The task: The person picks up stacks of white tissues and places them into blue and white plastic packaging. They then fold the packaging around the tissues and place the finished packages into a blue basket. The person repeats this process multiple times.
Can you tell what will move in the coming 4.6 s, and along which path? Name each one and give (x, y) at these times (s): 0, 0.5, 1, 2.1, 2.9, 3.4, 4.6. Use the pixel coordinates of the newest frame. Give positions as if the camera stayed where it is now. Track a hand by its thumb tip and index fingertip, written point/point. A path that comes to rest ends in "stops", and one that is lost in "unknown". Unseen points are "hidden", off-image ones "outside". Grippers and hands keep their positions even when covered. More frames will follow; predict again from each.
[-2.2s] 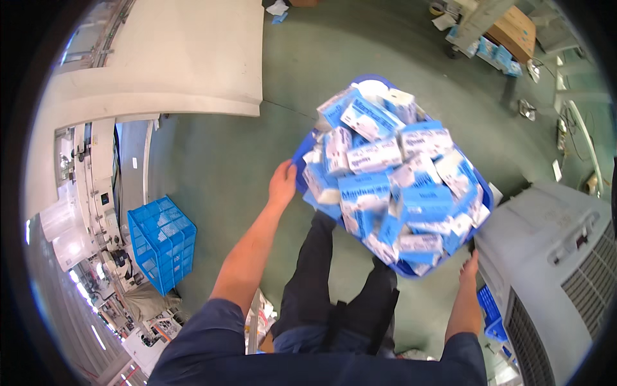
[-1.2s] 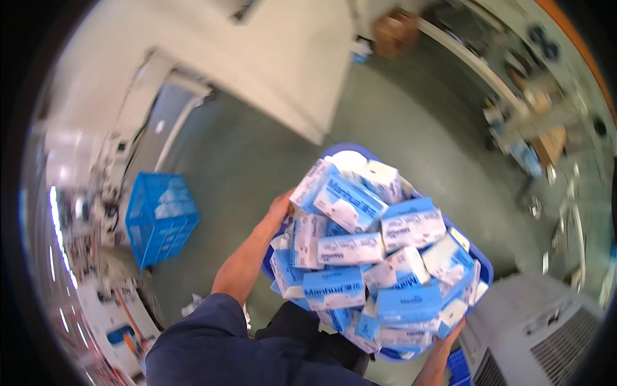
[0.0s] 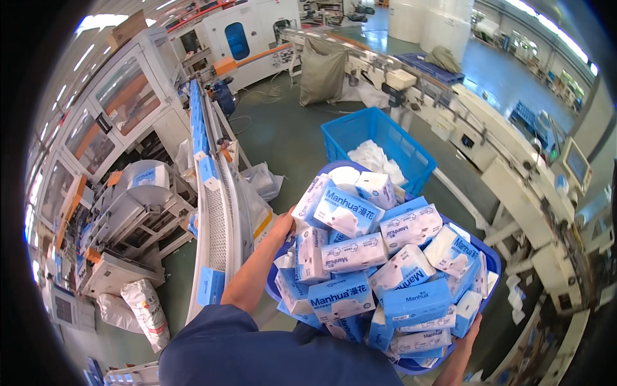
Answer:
dark blue basket of tissue packs: (384, 268) (400, 289) (436, 232) outside outside (456, 384) (456, 384)
left hand: (295, 208)/(299, 225) (326, 215)/(322, 230) (377, 177)/(368, 198) (413, 238)/(405, 255) (412, 244)/(408, 237) (478, 313)/(478, 297) outside/(498, 377)
right hand: (481, 314)/(472, 308) (507, 345)/(501, 341) (545, 356)/(540, 352) unknown

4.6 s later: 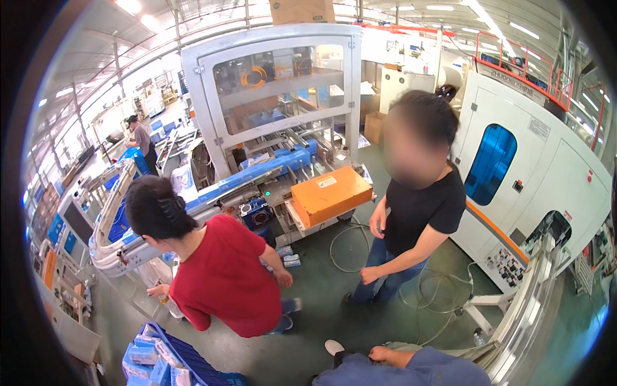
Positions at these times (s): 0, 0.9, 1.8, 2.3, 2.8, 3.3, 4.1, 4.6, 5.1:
blue and white plastic tissue wrapper: hidden hidden (327, 348) (309, 366) outside outside outside outside outside
left hand: outside outside/(311, 378) (297, 351)/(302, 346) (287, 379)/(291, 374) outside outside outside outside outside
right hand: (366, 357)/(370, 358) (330, 341)/(335, 354) (324, 334)/(313, 321) (291, 346)/(283, 349) outside outside outside outside outside

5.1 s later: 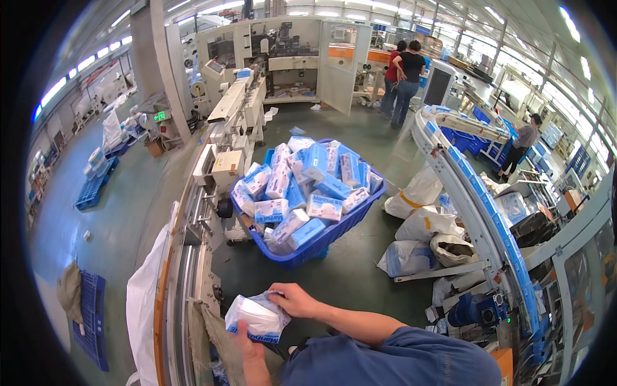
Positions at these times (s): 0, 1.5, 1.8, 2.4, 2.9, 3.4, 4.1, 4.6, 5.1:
blue and white plastic tissue wrapper: (256, 319) (243, 320) (237, 322) outside hidden hidden hidden hidden hidden
stack of white tissues: (258, 314) (237, 300) (234, 302) (225, 325) (216, 331) (198, 307) (250, 326) (249, 316) (246, 314)
left hand: (242, 322)/(239, 309) (216, 313)/(224, 300) (227, 342)/(221, 338) outside outside (214, 369)/(224, 358) (226, 341)/(215, 316) (228, 334)/(209, 314) (220, 340)/(203, 316)
right hand: (269, 297)/(269, 296) (257, 297)/(246, 266) (244, 306)/(240, 292) (229, 320)/(224, 303) (219, 321)/(218, 312) (225, 314)/(206, 289) (269, 282)/(252, 286) (260, 307)/(247, 279) (259, 302)/(248, 277)

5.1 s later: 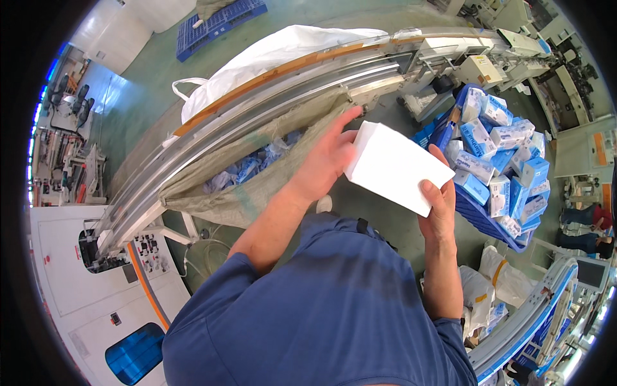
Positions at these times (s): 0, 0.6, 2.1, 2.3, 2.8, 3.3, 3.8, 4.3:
stack of white tissues: (398, 168) (370, 151) (375, 152) (385, 157) (313, 143) (268, 184) (252, 133) (272, 120)
loose white tissue sheets: hidden hidden (344, 173) (328, 192) (315, 149) (285, 26) hidden hidden
left hand: (354, 152)/(360, 116) (359, 155)/(366, 134) (339, 153)/(372, 146) (340, 150)/(372, 139) (312, 147)/(332, 134) (255, 189)/(264, 178) (238, 144)/(250, 133) (259, 119)/(261, 113)
right hand: (425, 181)/(431, 150) (406, 168)/(418, 146) (359, 206)/(360, 198) (335, 238)/(334, 228) (324, 140)/(338, 106) (282, 27)/(291, 18) (278, 119)/(274, 123) (285, 108)/(294, 97)

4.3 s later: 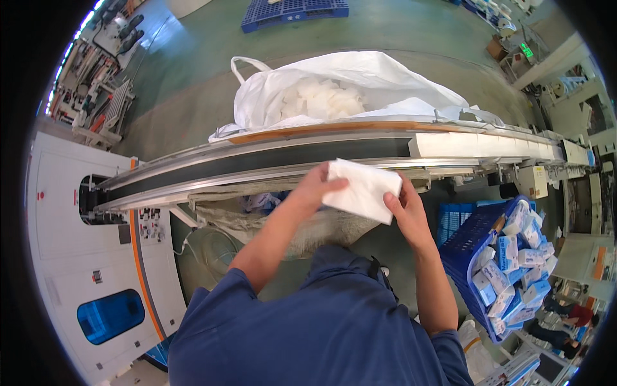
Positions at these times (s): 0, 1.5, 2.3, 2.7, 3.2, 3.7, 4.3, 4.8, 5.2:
blue and white plastic tissue wrapper: (507, 253) (483, 272) (457, 332) (454, 348) (445, 337) (447, 342) (457, 327) (452, 319) (451, 322)
left hand: (348, 183)/(347, 169) (427, 233)/(430, 237) (466, 296)/(467, 315) (466, 311)/(465, 324) (462, 310)/(459, 310) (462, 328)/(464, 316) (463, 321)/(466, 307) (437, 334)/(464, 307) (448, 331)/(457, 304)
right hand: (386, 195)/(392, 175) (466, 294)/(493, 272) (472, 353)/(480, 338) (454, 376)/(481, 351) (462, 352)/(466, 340) (471, 349)/(481, 333) (455, 343)/(470, 322) (450, 331)/(467, 317) (461, 333)/(461, 327)

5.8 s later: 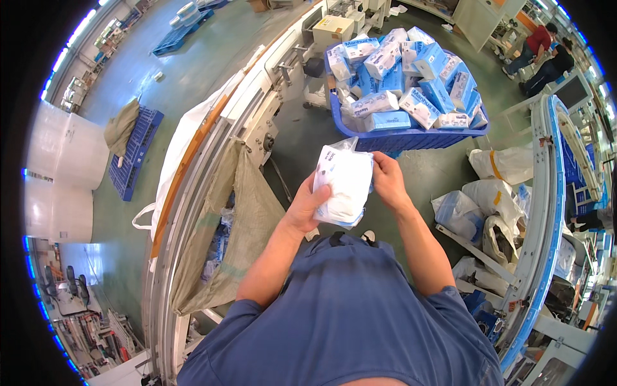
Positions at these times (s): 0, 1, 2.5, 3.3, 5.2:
blue and white plastic tissue wrapper: (343, 183) (309, 180) hidden hidden hidden
stack of white tissues: (349, 191) (348, 199) (307, 145) (306, 166) (289, 182)
left hand: (327, 188)/(339, 168) (335, 222)/(334, 184) (247, 242)/(239, 234) (278, 164)/(298, 155) (265, 169)/(271, 155)
right hand: (368, 160)/(361, 161) (357, 222)/(343, 172) (337, 156)/(317, 143) (318, 155)/(320, 140) (301, 189)/(304, 150)

